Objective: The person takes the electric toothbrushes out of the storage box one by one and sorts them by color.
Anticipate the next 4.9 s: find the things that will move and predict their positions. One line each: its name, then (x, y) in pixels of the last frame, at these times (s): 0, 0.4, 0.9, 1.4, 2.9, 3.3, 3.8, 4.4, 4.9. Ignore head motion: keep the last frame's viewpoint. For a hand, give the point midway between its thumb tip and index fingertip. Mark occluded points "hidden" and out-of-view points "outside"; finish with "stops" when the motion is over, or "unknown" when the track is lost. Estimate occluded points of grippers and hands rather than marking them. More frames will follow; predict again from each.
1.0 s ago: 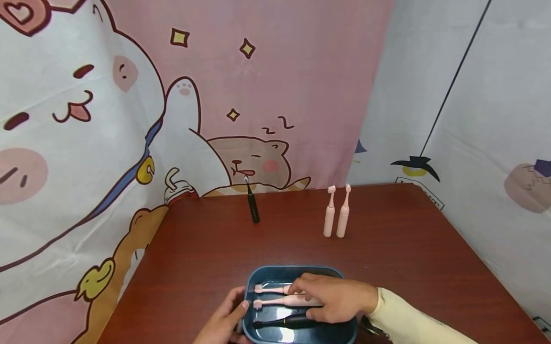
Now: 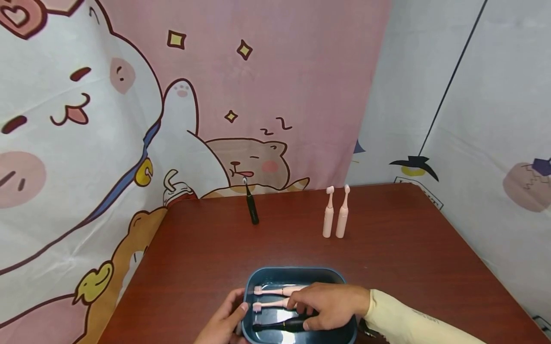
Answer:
black electric toothbrush: (298, 325) (298, 331) (298, 334) (297, 335) (300, 334) (299, 334) (301, 327) (305, 306) (315, 269)
right hand: (301, 320) (302, 328) (302, 332) (301, 335) (307, 339) (306, 339) (309, 332) (315, 312) (324, 277)

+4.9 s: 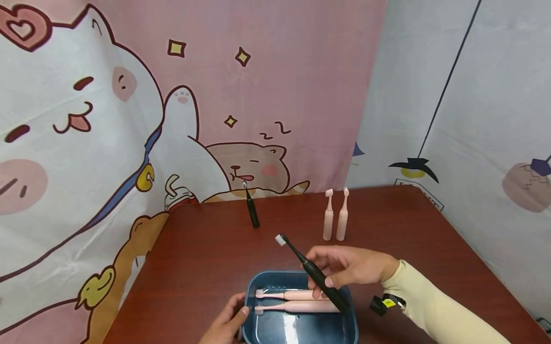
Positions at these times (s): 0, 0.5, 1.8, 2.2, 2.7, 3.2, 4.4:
black electric toothbrush: (313, 271) (328, 245) (352, 213) (339, 206) (316, 199) (296, 198) (274, 192)
right hand: (323, 279) (333, 251) (358, 218) (344, 210) (320, 203) (301, 203) (279, 196)

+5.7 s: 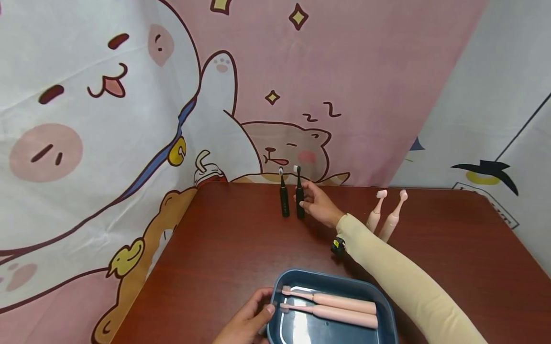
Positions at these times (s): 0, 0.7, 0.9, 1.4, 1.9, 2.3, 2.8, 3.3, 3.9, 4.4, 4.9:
pink electric toothbrush: (329, 312) (329, 312) (329, 312) (329, 312) (329, 312) (329, 312) (329, 312) (326, 313) (327, 316) (330, 321) (330, 327)
right hand: (305, 197) (302, 196) (303, 197) (303, 198) (313, 191) (312, 207) (312, 292) (327, 315) (330, 321) (334, 330) (340, 341)

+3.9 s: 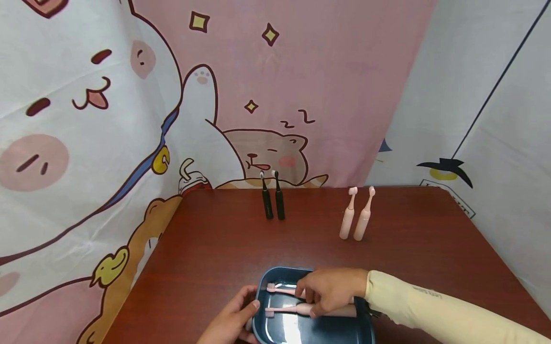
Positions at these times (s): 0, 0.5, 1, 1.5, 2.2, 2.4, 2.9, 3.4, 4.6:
pink electric toothbrush: (310, 310) (313, 314) (313, 320) (313, 329) (313, 329) (313, 330) (313, 327) (312, 306) (378, 209)
right hand: (310, 309) (313, 317) (319, 327) (319, 335) (320, 332) (319, 334) (320, 330) (319, 309) (384, 214)

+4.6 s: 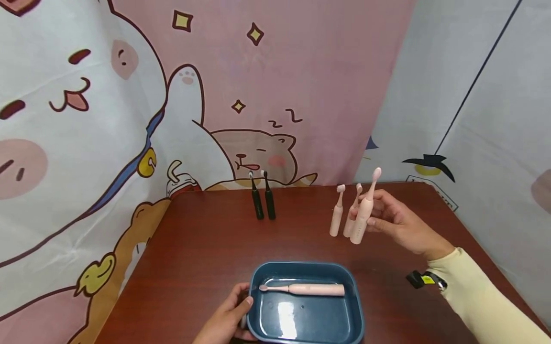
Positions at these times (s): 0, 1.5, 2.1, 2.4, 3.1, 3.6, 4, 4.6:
right hand: (371, 211) (370, 210) (368, 211) (368, 211) (368, 213) (371, 211) (395, 199) (373, 223)

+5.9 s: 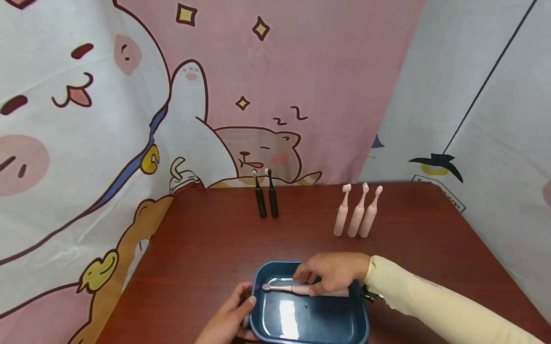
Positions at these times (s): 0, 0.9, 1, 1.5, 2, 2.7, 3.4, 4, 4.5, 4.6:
pink electric toothbrush: (306, 290) (307, 302) (307, 304) (309, 312) (312, 317) (312, 320) (312, 308) (312, 298) (333, 256) (339, 249)
right hand: (307, 289) (312, 304) (311, 305) (314, 315) (312, 320) (317, 322) unknown

